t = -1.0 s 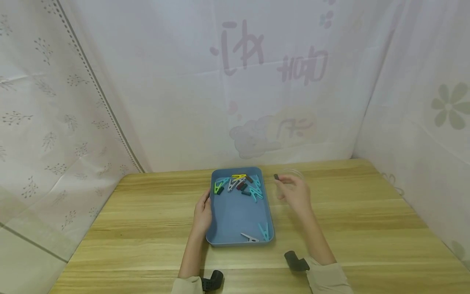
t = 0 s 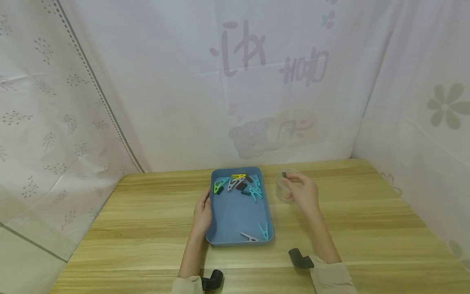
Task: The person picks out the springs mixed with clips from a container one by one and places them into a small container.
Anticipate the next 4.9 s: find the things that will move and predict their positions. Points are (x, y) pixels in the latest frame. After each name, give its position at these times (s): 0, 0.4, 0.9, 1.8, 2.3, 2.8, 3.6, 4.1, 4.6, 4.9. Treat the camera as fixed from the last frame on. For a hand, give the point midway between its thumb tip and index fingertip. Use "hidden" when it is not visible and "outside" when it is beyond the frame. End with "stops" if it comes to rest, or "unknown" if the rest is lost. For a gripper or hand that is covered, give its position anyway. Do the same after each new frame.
small black spring: (284, 175) (288, 175) (291, 175) (280, 190) stops
right hand: (294, 178) (298, 178) (301, 179) (301, 178) (299, 177) (294, 176) (284, 175) (276, 177) (270, 178) (267, 178)

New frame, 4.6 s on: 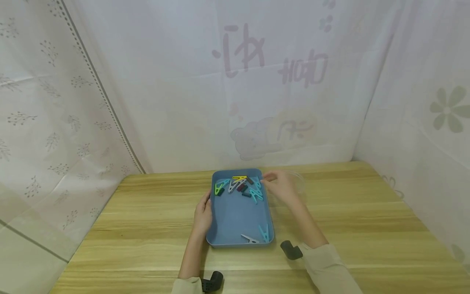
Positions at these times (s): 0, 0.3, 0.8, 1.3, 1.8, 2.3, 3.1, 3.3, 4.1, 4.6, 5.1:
right hand: (271, 180) (268, 180) (261, 181) (257, 182) (254, 186) (254, 191) (255, 196) (256, 195) (255, 194) stops

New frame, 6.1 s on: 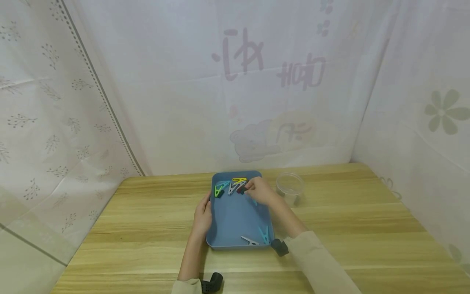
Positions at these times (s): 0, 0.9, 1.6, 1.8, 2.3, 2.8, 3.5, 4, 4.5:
small black spring: (245, 189) (245, 190) (247, 189) (249, 187) (253, 185) (258, 185) (265, 184) (270, 183) (274, 182)
right hand: (255, 191) (254, 192) (257, 191) (258, 190) (262, 189) (268, 188) (275, 187) (280, 187) (284, 186)

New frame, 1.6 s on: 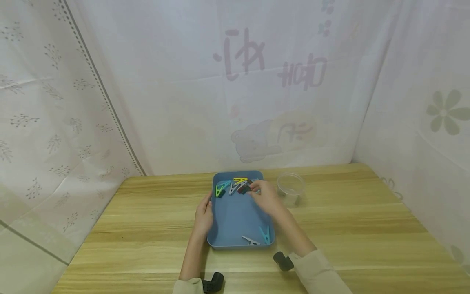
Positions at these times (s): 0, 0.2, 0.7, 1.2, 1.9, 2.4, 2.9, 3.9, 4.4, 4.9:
small black spring: (248, 189) (250, 187) (254, 185) (259, 185) (266, 184) (271, 183) (275, 182) (283, 181) (287, 181) (290, 181)
right hand: (258, 191) (259, 190) (263, 189) (269, 188) (276, 187) (281, 187) (285, 186) (293, 185) (298, 185) (300, 185)

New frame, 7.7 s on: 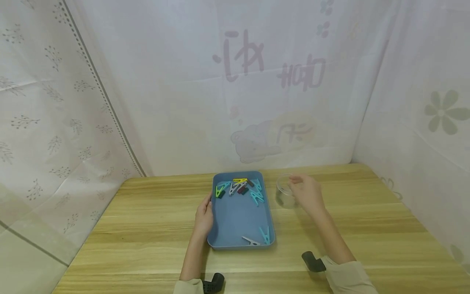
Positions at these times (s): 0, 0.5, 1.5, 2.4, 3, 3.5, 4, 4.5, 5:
right hand: (299, 181) (295, 179) (283, 177) (271, 178) (265, 181) (259, 182) (255, 191) stops

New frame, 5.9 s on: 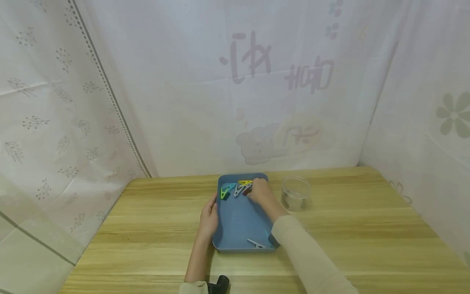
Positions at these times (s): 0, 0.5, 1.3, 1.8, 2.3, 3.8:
right hand: (260, 192) (258, 192) (252, 190) (252, 188) (252, 187) (256, 187)

